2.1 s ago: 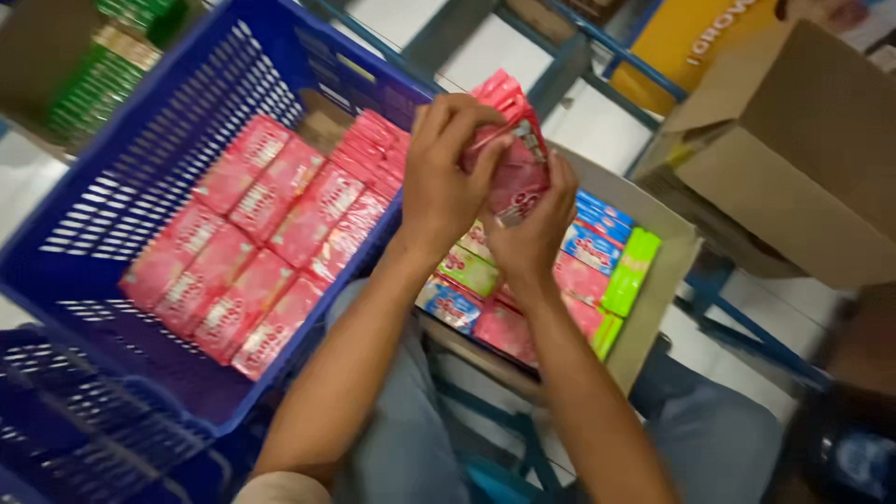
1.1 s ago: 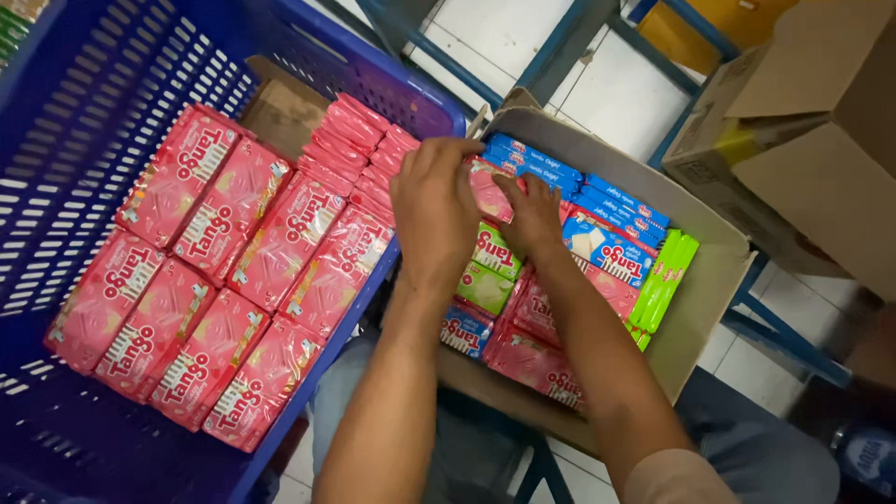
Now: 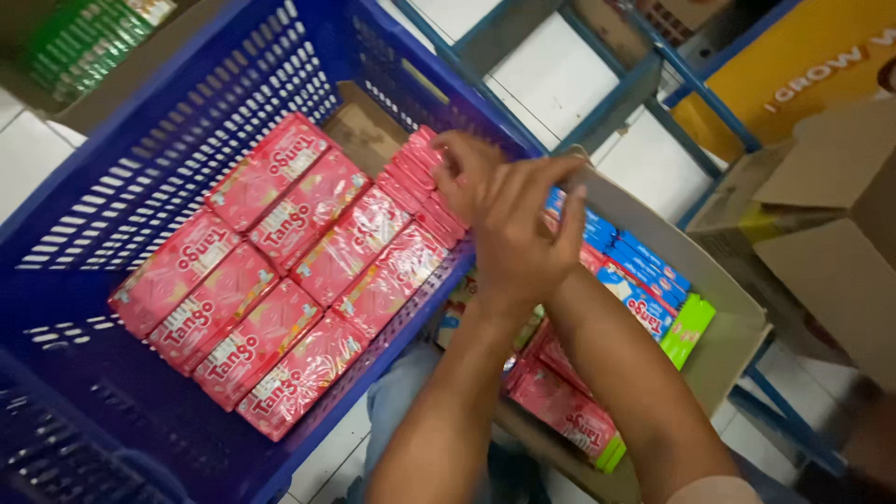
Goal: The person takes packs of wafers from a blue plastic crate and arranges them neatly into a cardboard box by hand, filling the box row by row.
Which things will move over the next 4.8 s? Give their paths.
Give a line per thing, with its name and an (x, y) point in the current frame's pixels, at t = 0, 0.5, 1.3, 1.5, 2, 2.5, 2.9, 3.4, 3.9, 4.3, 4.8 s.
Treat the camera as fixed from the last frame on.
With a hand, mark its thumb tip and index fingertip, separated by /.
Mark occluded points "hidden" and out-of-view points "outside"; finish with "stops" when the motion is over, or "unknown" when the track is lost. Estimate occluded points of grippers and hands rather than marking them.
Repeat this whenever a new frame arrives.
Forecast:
bundle of pink Tango wafer packs: (423, 157) (433, 147) (568, 121) (640, 210) (596, 288) (512, 266) (508, 270) (522, 282) stops
bundle of pink Tango wafer packs: hidden hidden hidden (419, 164) (419, 164) (419, 164) (419, 164) (405, 187) (393, 181) (524, 176) (523, 330)
blue plastic crate of wafers: (252, 245) (252, 245) (252, 245) (252, 245) (252, 245) (284, 246) (271, 251) (276, 243) (278, 246) (252, 249) (258, 234)
left hand: (583, 192)/(587, 160) (403, 140)/(395, 125) (563, 220)/(516, 129) (655, 307)/(618, 214) (543, 395)/(551, 336) (358, 425)/(339, 379) (356, 424)/(346, 382) (350, 426)/(345, 375) (338, 434)/(344, 378) (341, 434)/(347, 387) (350, 437)/(353, 395)
right hand: (524, 181)/(525, 158) (390, 167)/(391, 149) (737, 108)/(697, 92) (884, 221)/(856, 207) (613, 363)/(669, 301) (502, 299)/(527, 254) (508, 288)/(526, 259) (361, 187)/(364, 133) (359, 164)/(383, 139) (573, 220)/(600, 186) (568, 349)/(578, 333)

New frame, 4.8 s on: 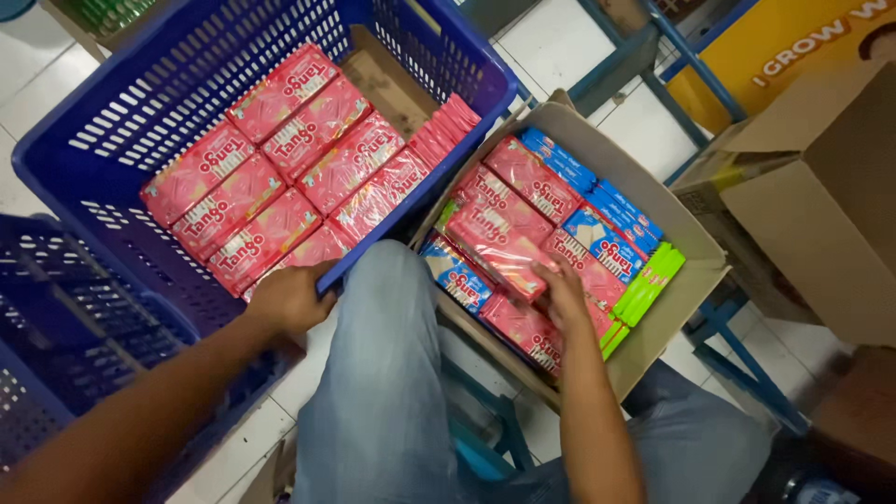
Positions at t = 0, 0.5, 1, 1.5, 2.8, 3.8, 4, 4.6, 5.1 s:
bundle of pink Tango wafer packs: (497, 249) (485, 255) (476, 238) (473, 234) (482, 239) stops
bundle of pink Tango wafer packs: (434, 141) (434, 141) (434, 141) (434, 141) (434, 141) (424, 124) (430, 89) (501, 264) (478, 277)
left hand: (331, 295)/(337, 269) (334, 291)/(340, 265) (333, 290)/(338, 266) (331, 289)/(334, 268) (326, 289)/(336, 260) (323, 289)/(334, 261) (331, 292)/(340, 258) (336, 297)/(330, 288) (337, 297)/(329, 289)
right hand: (533, 261)/(545, 252) (518, 262)/(529, 253) (478, 268)/(502, 240) (487, 267)/(471, 236) (392, 108)/(387, 94) (406, 98)/(406, 104) (452, 45)/(446, 48) (567, 276)/(569, 274) (530, 285)/(531, 283)

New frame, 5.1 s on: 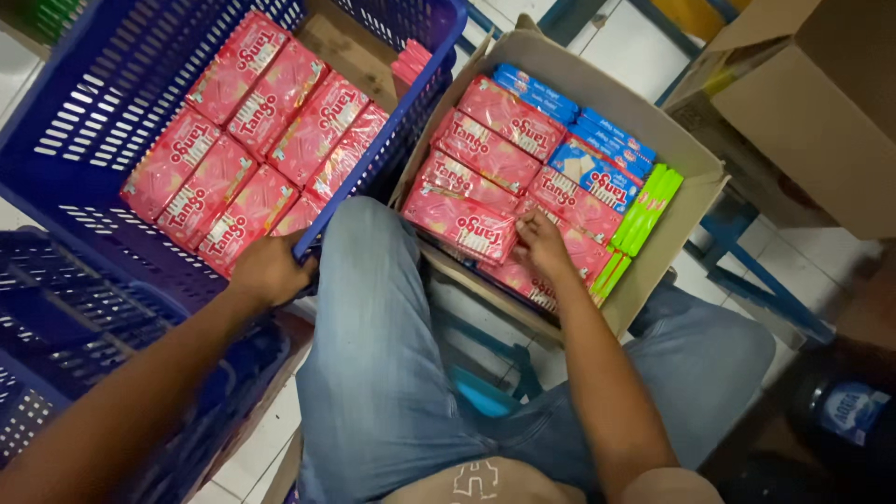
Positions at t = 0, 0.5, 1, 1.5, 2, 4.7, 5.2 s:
bundle of pink Tango wafer packs: (461, 221) (446, 225) (445, 229) (438, 226) stops
large open Krunchy cardboard box: (791, 112) (791, 112) (791, 112) (791, 112) (791, 112) outside (843, 51)
blue plastic crate of wafers: (224, 126) (252, 116) (254, 121) (252, 115) (259, 105) (233, 110) (233, 110)
left hand: (314, 257)/(307, 251) (312, 258)/(306, 254) (315, 258)/(308, 251) (313, 257)/(302, 253) (309, 260)/(302, 252) (319, 269)/(303, 256) (395, 192)/(363, 125)
right hand: (515, 223)/(516, 220) (499, 225)/(498, 223) (489, 248)/(495, 226) (470, 256)/(468, 243) (479, 280)/(479, 241) outside (831, 266)/(789, 224)

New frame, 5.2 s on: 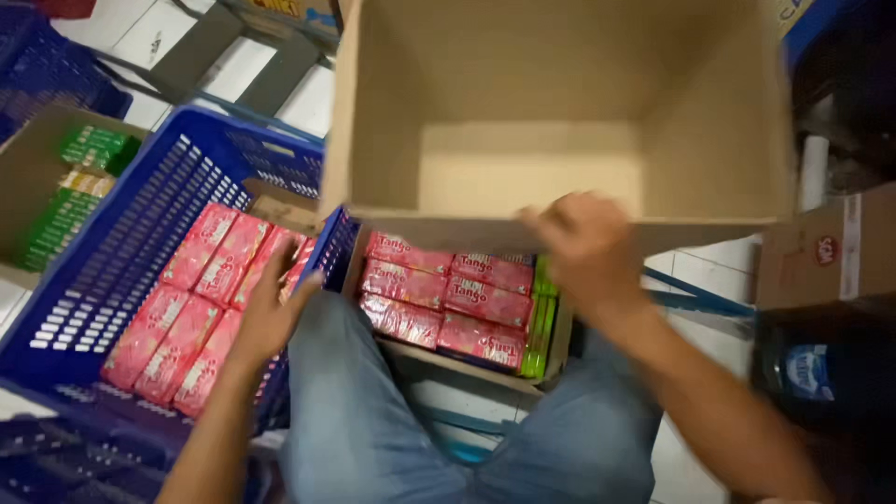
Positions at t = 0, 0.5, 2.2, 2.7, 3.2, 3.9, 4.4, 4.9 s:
bundle of pink Tango wafer packs: (329, 202) (329, 202) (344, 210) (343, 224) (228, 164) (460, 204) (406, 280) (401, 272)
large open Krunchy cardboard box: (560, 126) (499, 235) (515, 249) (515, 249) (512, 258) (493, 235) (492, 245) (492, 237)
left hand: (314, 274)/(288, 241) (344, 258)/(350, 243) (324, 213)/(334, 193) (322, 231)/(329, 203) (198, 169)/(159, 163) (393, 244)/(357, 216) (359, 267)/(349, 237) (358, 263)/(347, 232)
right hand: (557, 225)/(521, 210) (480, 314)/(463, 311) unknown

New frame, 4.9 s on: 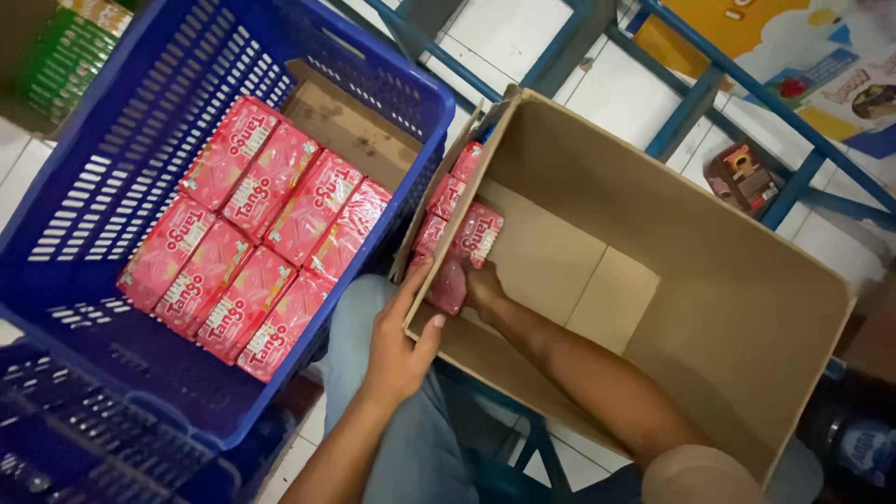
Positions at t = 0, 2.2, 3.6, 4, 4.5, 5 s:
bundle of pink Tango wafer packs: (349, 230) (349, 230) (337, 245) (313, 265) (470, 449) (771, 390)
left hand: (439, 317)/(431, 265) (294, 305)/(298, 296) (339, 232)/(357, 193) (296, 281)/(343, 212) outside/(621, 363) outside
right hand: (453, 248)/(462, 257) (563, 480)/(555, 496) (521, 375)/(532, 360) (536, 400)/(526, 387) outside/(617, 423) (683, 405)/(830, 347)

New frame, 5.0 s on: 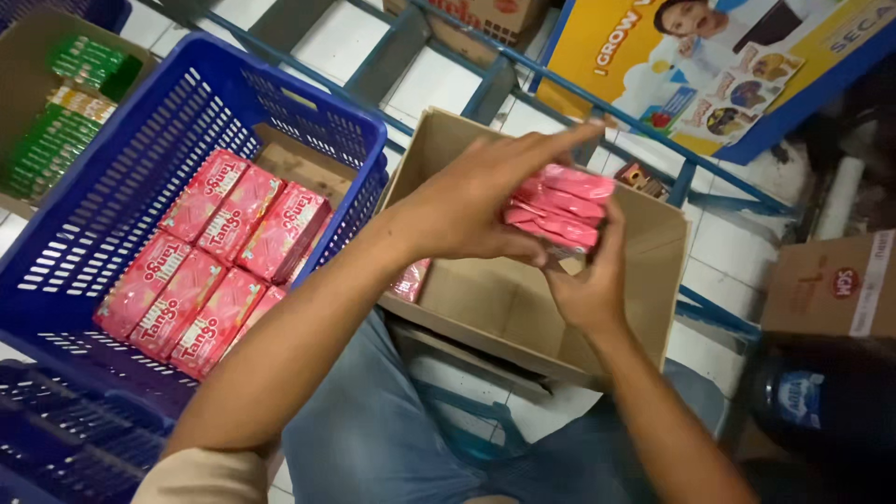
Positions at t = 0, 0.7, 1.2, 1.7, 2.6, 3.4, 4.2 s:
bundle of pink Tango wafer packs: (560, 207) (456, 262) (448, 269) (448, 269) (448, 269) (448, 277) (448, 277)
bundle of pink Tango wafer packs: (284, 232) (284, 232) (284, 232) (284, 232) (284, 232) (284, 224) (253, 125)
left hand: (541, 270)/(583, 125) (415, 219)/(403, 176) (418, 215)/(404, 174) (416, 213)/(405, 173) (414, 210)/(401, 178) (303, 231)/(286, 219) (282, 171)/(203, 114)
right hand: (532, 250)/(600, 191) (446, 241)/(472, 235) (424, 276)/(472, 250) (423, 287)/(431, 241) (445, 314)/(433, 301) (563, 361)/(560, 337) (561, 353)/(561, 330)

